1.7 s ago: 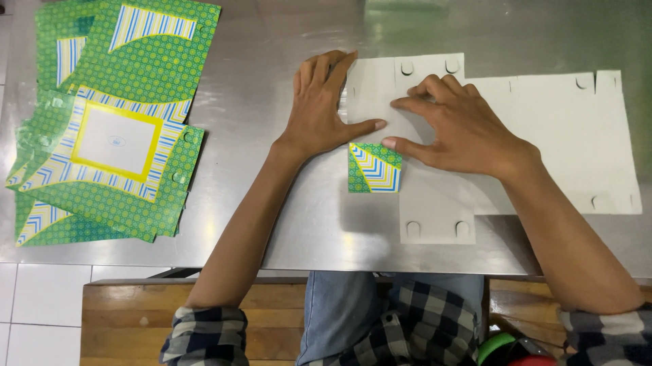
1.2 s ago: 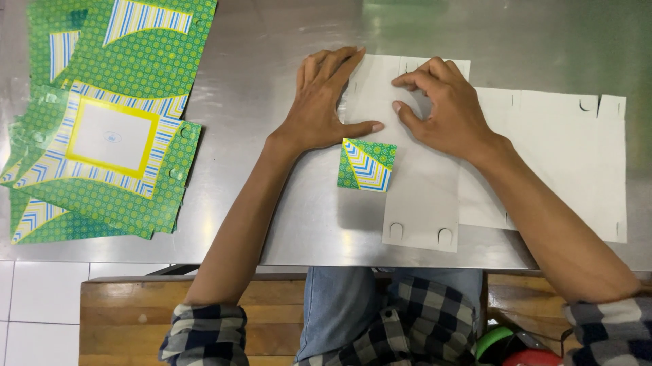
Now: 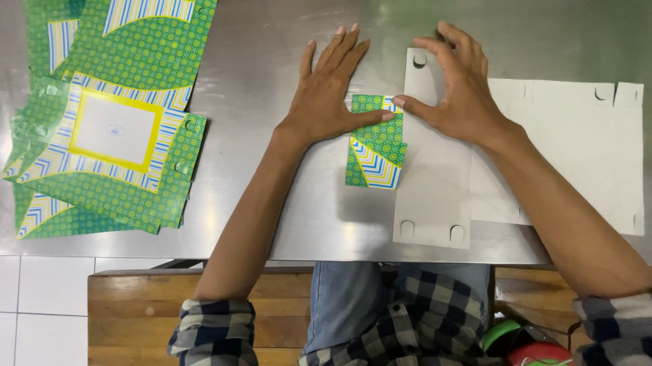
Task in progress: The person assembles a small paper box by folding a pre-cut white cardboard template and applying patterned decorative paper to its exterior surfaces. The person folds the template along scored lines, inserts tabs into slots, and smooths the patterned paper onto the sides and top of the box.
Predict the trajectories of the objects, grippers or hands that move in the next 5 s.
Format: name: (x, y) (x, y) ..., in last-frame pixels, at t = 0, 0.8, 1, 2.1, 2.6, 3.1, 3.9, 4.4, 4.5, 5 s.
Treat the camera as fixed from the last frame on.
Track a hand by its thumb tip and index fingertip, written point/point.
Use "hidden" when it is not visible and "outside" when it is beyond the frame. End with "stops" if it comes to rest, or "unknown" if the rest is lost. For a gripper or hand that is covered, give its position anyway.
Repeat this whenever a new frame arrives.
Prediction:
white cardboard box template with green patterned exterior: (489, 147) (486, 149) (486, 151) (486, 150) (483, 149) (486, 148) (470, 135) (454, 122) stops
left hand: (392, 118)/(367, 42) (388, 119)/(363, 40) (388, 121)/(362, 41) (385, 120)/(362, 43) (372, 135)/(378, 68) (374, 117)/(376, 88) (357, 53)/(324, 77) (336, 45)/(331, 67) (335, 45)/(329, 68) (347, 73)/(340, 50)
right hand: (396, 103)/(413, 45) (362, 103)/(403, 38) (396, 103)/(407, 42) (376, 102)/(404, 45) (390, 92)/(404, 46) (421, 75)/(412, 70) (403, 107)/(399, 104) (363, 191)/(348, 178) (359, 196)/(350, 183) (377, 167)/(368, 136)

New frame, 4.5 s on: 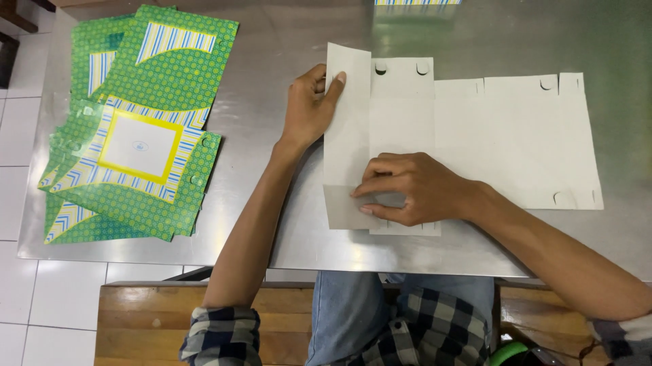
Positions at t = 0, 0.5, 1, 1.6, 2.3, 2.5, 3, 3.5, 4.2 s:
white cardboard box template with green patterned exterior: (453, 143) (451, 142) (443, 131) (459, 139) (467, 145) (470, 148) (471, 150) (473, 150) (470, 145)
left hand: (342, 74)/(336, 94) (352, 98)/(346, 78) (355, 74)/(366, 82) (397, 117)/(400, 76) (421, 152)/(415, 85) (415, 159)/(413, 96) (413, 167)/(415, 119) (414, 164)/(415, 131) (414, 163)/(413, 134)
right hand: (363, 210)/(354, 198) (380, 183)/(372, 155) (379, 169)/(370, 144) (405, 128)/(399, 98) (442, 83)/(435, 69) (434, 94)/(429, 77) (450, 99)/(427, 107) (437, 98)/(447, 53) (389, 99)/(436, 52)

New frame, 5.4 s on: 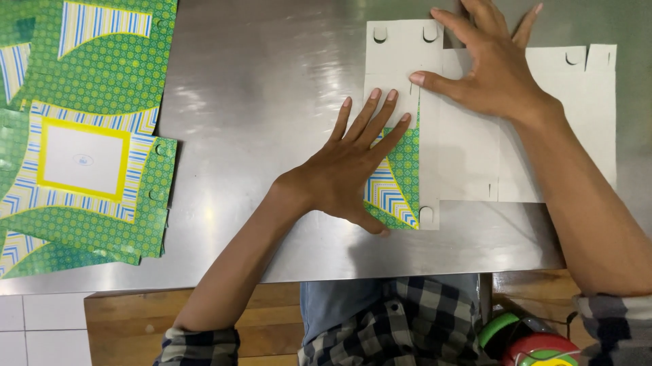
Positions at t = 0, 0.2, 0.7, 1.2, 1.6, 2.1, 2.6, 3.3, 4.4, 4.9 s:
white cardboard box template with green patterned exterior: (463, 123) (464, 121) (455, 123) (457, 124) (460, 122) (458, 123) (459, 122) (458, 123) (432, 58) (426, 92)
left hand: (386, 242)/(411, 118) (397, 224)/(412, 121) (391, 133)/(392, 89) (389, 137)/(393, 95) (392, 136)/(395, 94) (392, 136)/(394, 94) (392, 136)/(394, 94) (391, 131)/(392, 83) (299, 47)/(299, 35) (313, 50)/(235, 40)
right hand: (416, 78)/(432, 16) (415, 79)/(433, 18) (410, 109)/(397, 50) (404, 169)/(385, 67) (375, 166)/(387, 60) (371, 164)/(384, 62) (397, 164)/(395, 65) (370, 161)/(387, 62) (389, 151)/(388, 132) (364, 186)/(347, 159)

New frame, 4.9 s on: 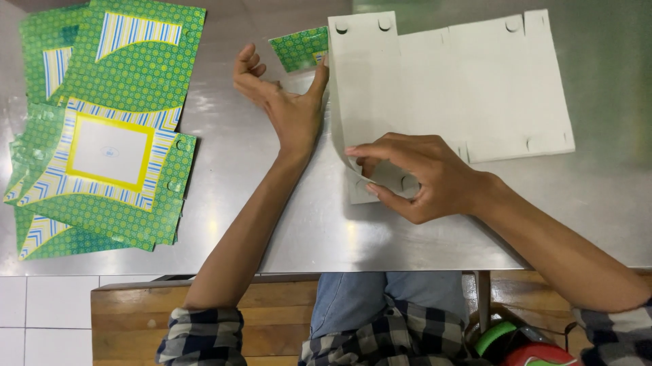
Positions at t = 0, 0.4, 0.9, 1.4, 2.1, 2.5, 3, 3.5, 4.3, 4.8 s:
white cardboard box template with green patterned exterior: (426, 100) (425, 127) (429, 126) (434, 122) (413, 103) (386, 113) (394, 114) (430, 119) (423, 138) (427, 145)
left hand: (324, 61)/(253, 49) (314, 51)/(307, 47) (330, 100)/(356, 85) (324, 100)/(325, 87) (302, 75)/(313, 72) (270, 52)/(285, 53) (349, 73)/(368, 77) (399, 135)/(400, 86) (424, 194)/(381, 128) (416, 254)/(382, 195)
right hand: (366, 184)/(351, 157) (363, 190)/(345, 187) (364, 153)/(355, 134) (383, 146)/(370, 154) (377, 137)/(357, 100) (388, 128)/(373, 102) (467, 49)/(450, 37) (469, 44)/(464, 29) (397, 112)/(396, 74) (398, 116)/(396, 75)

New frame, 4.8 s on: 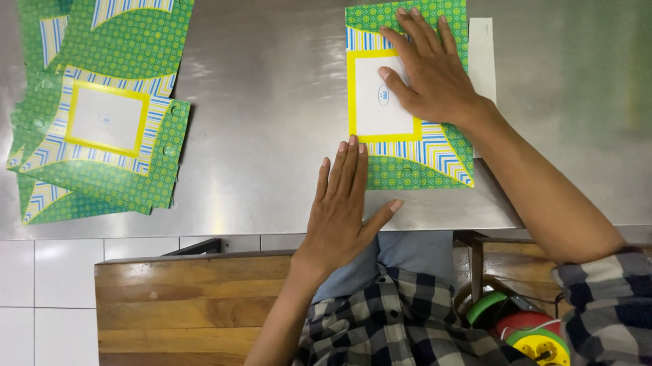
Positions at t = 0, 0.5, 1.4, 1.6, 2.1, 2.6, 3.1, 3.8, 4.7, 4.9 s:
left hand: (399, 205)/(366, 148) (404, 145)/(360, 92) (400, 130)/(361, 80) (403, 156)/(364, 104) (454, 132)/(424, 69) (483, 131)/(443, 33) (479, 126)/(440, 36) (485, 116)/(436, 38) (455, 181)/(470, 81) (454, 172)/(478, 97)
right hand: (383, 71)/(382, 30) (384, 71)/(382, 28) (386, 66)/(385, 27) (387, 66)/(385, 28) outside outside outside outside outside outside

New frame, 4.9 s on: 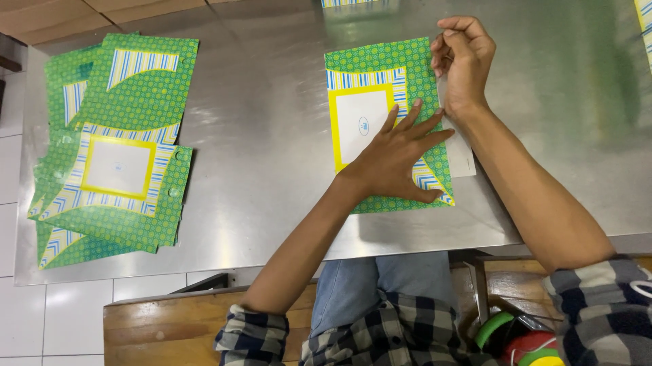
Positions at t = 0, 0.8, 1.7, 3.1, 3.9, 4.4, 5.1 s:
white cardboard box template with green patterned exterior: (390, 125) (389, 126) (378, 115) (349, 131) (333, 136) (332, 137) (330, 144)
left hand: (440, 198)/(453, 132) (454, 211)/(457, 130) (425, 151)/(425, 135) (409, 128)/(381, 73) (413, 136)/(405, 84) (415, 137)/(386, 75) (337, 56)/(374, 65)
right hand: (446, 33)/(440, 29) (443, 33)/(436, 31) (448, 31)/(443, 24) (435, 60)/(430, 52) (418, 68)/(417, 70) (411, 80)/(410, 69) (405, 84)/(409, 85)

